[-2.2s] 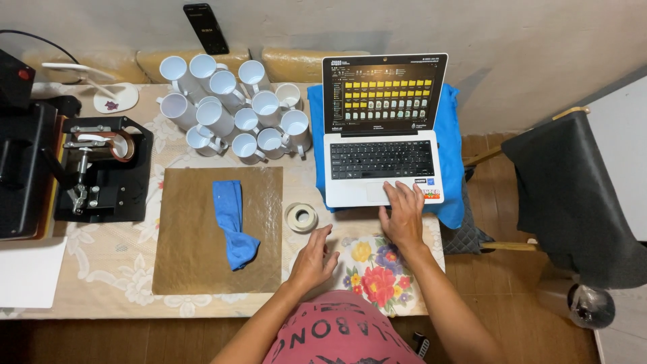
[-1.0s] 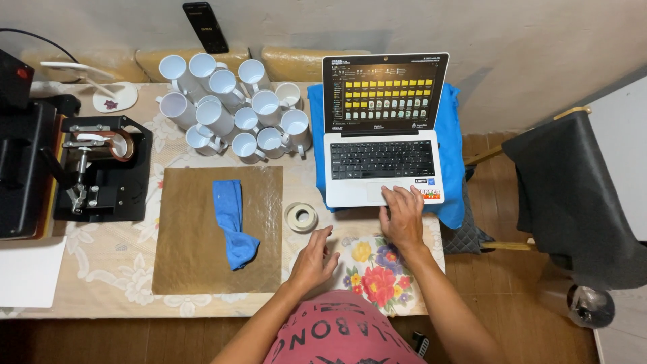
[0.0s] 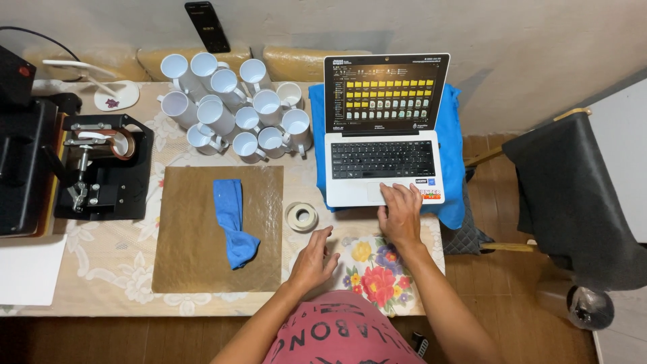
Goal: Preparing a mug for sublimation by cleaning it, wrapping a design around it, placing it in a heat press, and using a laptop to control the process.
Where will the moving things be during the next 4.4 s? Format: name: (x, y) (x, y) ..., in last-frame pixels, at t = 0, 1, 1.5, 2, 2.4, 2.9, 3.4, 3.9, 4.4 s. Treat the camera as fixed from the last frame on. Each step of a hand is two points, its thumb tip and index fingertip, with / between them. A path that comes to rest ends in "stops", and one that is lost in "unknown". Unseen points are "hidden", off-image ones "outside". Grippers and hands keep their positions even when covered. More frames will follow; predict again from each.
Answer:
left hand: (336, 257)/(331, 228) (336, 258)/(332, 228) (336, 257)/(332, 228) (336, 258)/(332, 229) (336, 258)/(331, 229) (336, 259)/(332, 229) (336, 259)/(331, 229) (337, 256)/(333, 226) (342, 231)/(341, 203)

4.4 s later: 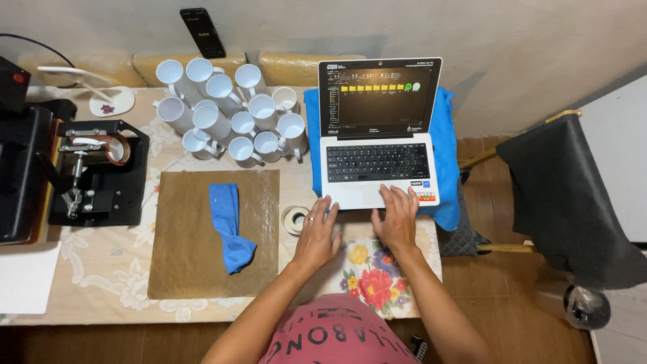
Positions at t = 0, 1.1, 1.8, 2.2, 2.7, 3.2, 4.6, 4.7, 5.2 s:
left hand: (338, 234)/(337, 206) (339, 240)/(340, 209) (341, 243)/(339, 209) (341, 244)/(339, 209) (342, 245)/(339, 209) (342, 245)/(339, 209) (343, 246)/(339, 211) (343, 247)/(340, 212) (343, 249)/(338, 222)
right hand: (377, 208)/(381, 186) (382, 208)/(389, 189) (377, 208)/(373, 192) (378, 208)/(374, 192) (379, 208)/(375, 191) (378, 208)/(375, 191) (373, 211)/(374, 192) (373, 210)/(377, 191) (401, 177)/(418, 164)

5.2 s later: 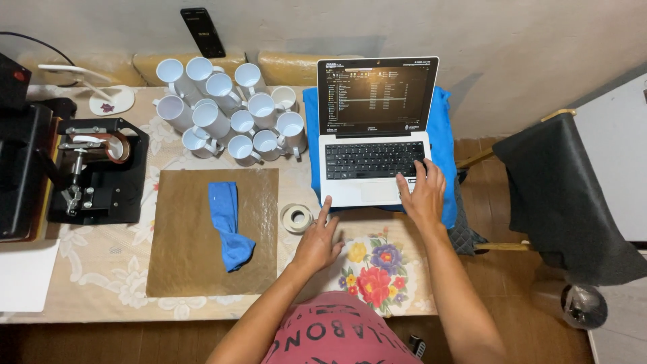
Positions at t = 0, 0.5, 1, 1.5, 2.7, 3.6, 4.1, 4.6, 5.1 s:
white label tape roll: (296, 218) (296, 218) (296, 218) (296, 218) (296, 218) (296, 218) (296, 218) (299, 218) (326, 244)
left hand: (342, 247)/(337, 220) (341, 247)/(336, 224) (341, 248)/(336, 225) (341, 249)/(336, 226) (341, 249)/(336, 226) (339, 248)/(336, 225) (300, 242)/(297, 222) (300, 230)/(296, 230) (324, 258)/(321, 251)
right hand: (400, 176)/(416, 162) (393, 178)/(412, 160) (366, 213)/(377, 194) (376, 205)/(370, 191) (379, 205)/(377, 186) (369, 232)/(372, 221) (356, 269)/(356, 266) (349, 273)/(350, 271) (337, 264)/(344, 236)

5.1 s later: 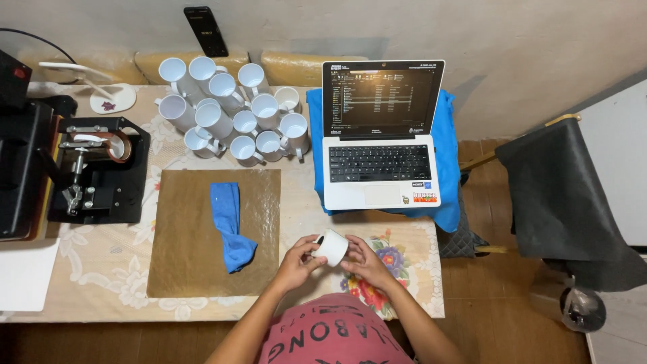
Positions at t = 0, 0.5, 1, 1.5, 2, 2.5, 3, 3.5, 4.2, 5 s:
white label tape roll: (330, 248) (336, 247) (337, 249) (339, 251) (339, 249) (334, 247) (338, 256) (344, 268) (329, 261) (299, 200)
left hand: (325, 260)/(322, 254) (335, 262)/(331, 251) (339, 265)/(333, 234) (337, 267)/(335, 238) (335, 265)/(334, 236) (333, 260)/(329, 231) (342, 254)/(334, 229) (347, 257)/(345, 254) (329, 256)/(326, 247) (293, 198)/(295, 191)
right hand: (339, 267)/(346, 238) (347, 250)/(338, 239) (348, 248)/(342, 243) (354, 238)/(346, 235) (367, 233)/(361, 237) (335, 254)/(341, 243) (332, 281)/(340, 234) (327, 281)/(341, 242) (319, 269)/(324, 241) (319, 275)/(319, 236)

